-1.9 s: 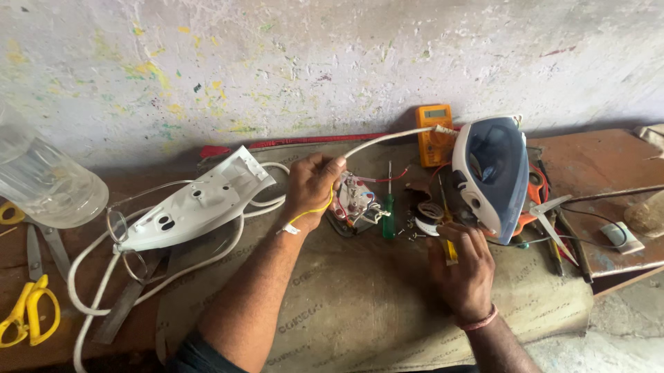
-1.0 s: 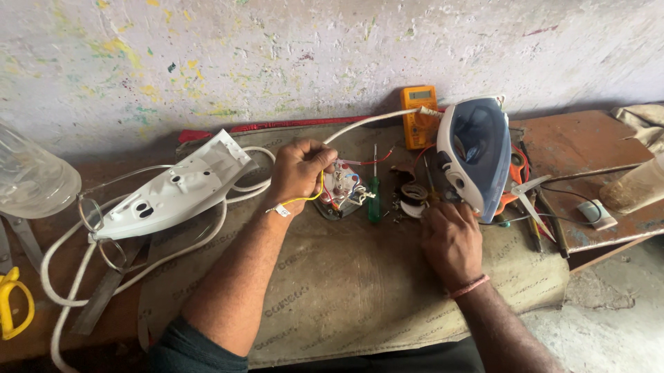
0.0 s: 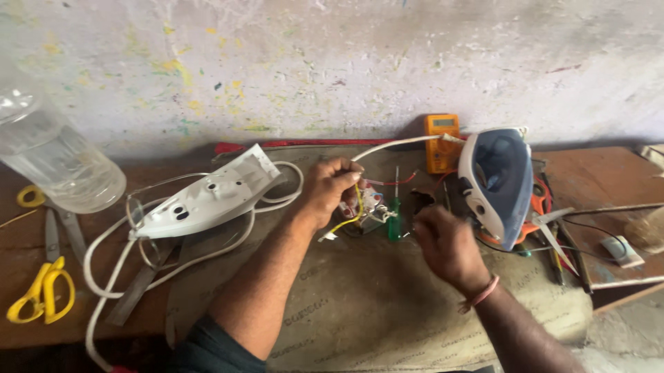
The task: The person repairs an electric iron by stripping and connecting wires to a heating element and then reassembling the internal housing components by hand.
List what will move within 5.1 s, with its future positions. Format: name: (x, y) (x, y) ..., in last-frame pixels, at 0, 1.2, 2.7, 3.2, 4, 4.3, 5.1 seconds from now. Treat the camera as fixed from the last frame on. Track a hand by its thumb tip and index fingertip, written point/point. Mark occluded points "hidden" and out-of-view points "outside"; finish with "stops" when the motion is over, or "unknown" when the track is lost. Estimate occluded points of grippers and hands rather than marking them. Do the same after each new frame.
yellow wire with white connector: (355, 218) (353, 211) (364, 219) (360, 219) (363, 223) (368, 223) (338, 160)
right hand: (419, 227)/(420, 220) (368, 172)/(367, 167) (368, 175)/(367, 169) (368, 176)/(369, 170) (370, 176)/(370, 170) (371, 173)/(372, 169) (376, 167)/(377, 167)

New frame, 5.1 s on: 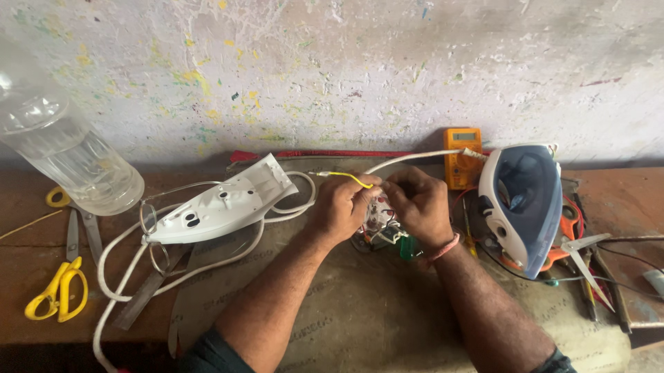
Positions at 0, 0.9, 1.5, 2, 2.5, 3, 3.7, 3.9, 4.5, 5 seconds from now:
yellow wire with white connector: (349, 176) (369, 216) (379, 214) (374, 223) (372, 225) stops
green-handled screwdriver: (407, 247) (407, 247) (407, 247) (407, 247) (417, 235) (462, 221) (456, 188) (447, 198) (441, 202) (441, 202)
left hand: (377, 189)/(377, 182) (381, 242)/(384, 235) (391, 241)/(380, 239) (396, 241)/(391, 238) (389, 235)/(388, 234) stops
right hand: (388, 185)/(389, 185) (425, 263)/(428, 256) (419, 264)/(425, 255) (423, 268)/(425, 255) (422, 257)/(408, 244) (482, 235)/(485, 212) (456, 198)/(463, 155) (447, 207)/(450, 168) (442, 211)/(444, 173) (443, 210)/(443, 175)

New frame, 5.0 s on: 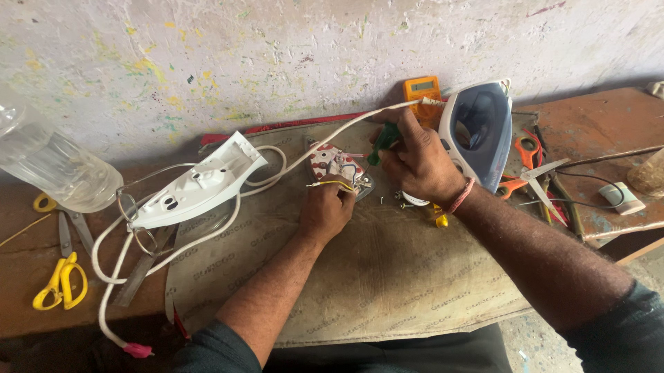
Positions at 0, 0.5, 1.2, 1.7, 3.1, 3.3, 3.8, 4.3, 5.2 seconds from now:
right hand: (386, 151)/(379, 117) (387, 152)/(380, 116) (384, 153)/(376, 116) (373, 157)/(367, 124) (375, 162)/(364, 131) (380, 159)/(370, 126) stops

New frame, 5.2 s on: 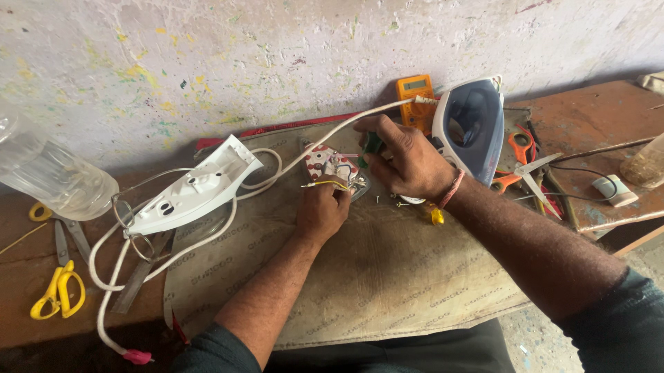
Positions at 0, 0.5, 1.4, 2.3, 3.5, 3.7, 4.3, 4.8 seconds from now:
yellow wire with white connector: (328, 182) (327, 181) (329, 179) (332, 181) (334, 182) (333, 183) (337, 183) (352, 203)
green-handled screwdriver: (370, 147) (369, 149) (367, 148) (359, 146) (355, 140) stops
left hand: (349, 188)/(344, 187) (349, 188)/(344, 188) (350, 189)/(345, 187) (351, 190)/(347, 187) (349, 190)/(346, 187) (349, 191)/(347, 186) (350, 194)/(348, 186) (361, 207)/(360, 186)
right hand: (371, 158)/(360, 129) (367, 160)/(355, 130) (364, 160)/(354, 127) (346, 161)/(338, 124) (341, 149)/(337, 112) (346, 151)/(337, 117) (349, 152)/(347, 113) (354, 156)/(350, 121)

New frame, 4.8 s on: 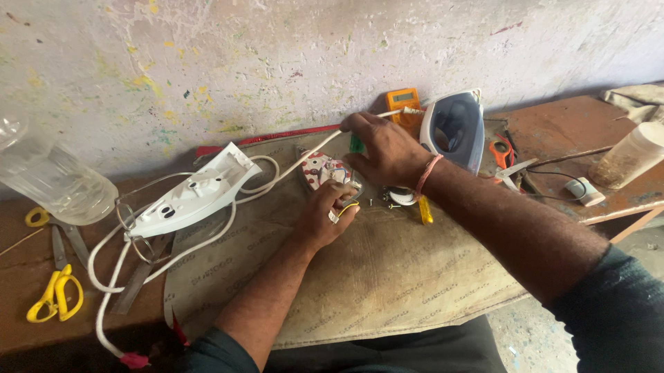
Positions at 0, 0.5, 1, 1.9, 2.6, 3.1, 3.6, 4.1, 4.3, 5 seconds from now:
yellow wire with white connector: (348, 206) (338, 185) (336, 176) stops
green-handled screwdriver: (355, 146) (358, 145) (351, 148) (352, 162) (344, 161) (350, 161) (349, 161) (345, 161) (348, 156) (350, 165)
left hand: (356, 209)/(355, 190) (347, 185)/(346, 179) (348, 184)/(342, 174) (348, 186)/(344, 182) stops
right hand: (351, 160)/(347, 129) (348, 150)/(354, 129) (344, 151)/(339, 141) (345, 159)/(364, 149) (347, 160)/(324, 144) (351, 158)/(355, 147) (354, 156)/(359, 146) (343, 154)/(349, 141) (350, 154)/(345, 138) (363, 161)/(360, 156)

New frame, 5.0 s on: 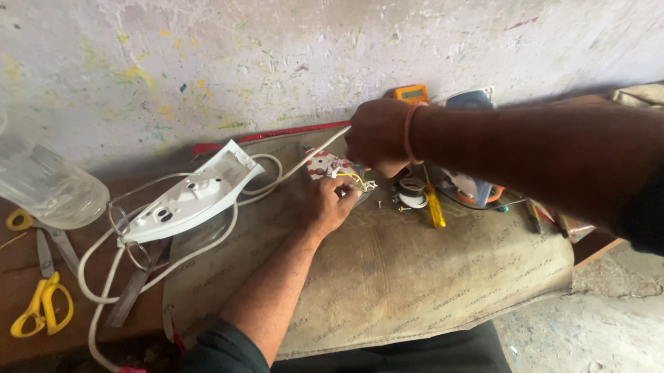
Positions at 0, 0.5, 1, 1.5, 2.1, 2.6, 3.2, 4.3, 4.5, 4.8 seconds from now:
left hand: (357, 190)/(355, 186) (356, 189)/(354, 183) (348, 189)/(348, 184) (347, 196)/(332, 171) (349, 195)/(333, 177) stops
right hand: (376, 164)/(372, 158) (368, 159)/(368, 144) (367, 160)/(364, 154) (366, 160)/(369, 150) (376, 158)/(367, 151) (366, 160)/(370, 159) (370, 157)/(369, 144) (368, 161)/(369, 150) (370, 159)/(371, 147) (360, 165)/(369, 162)

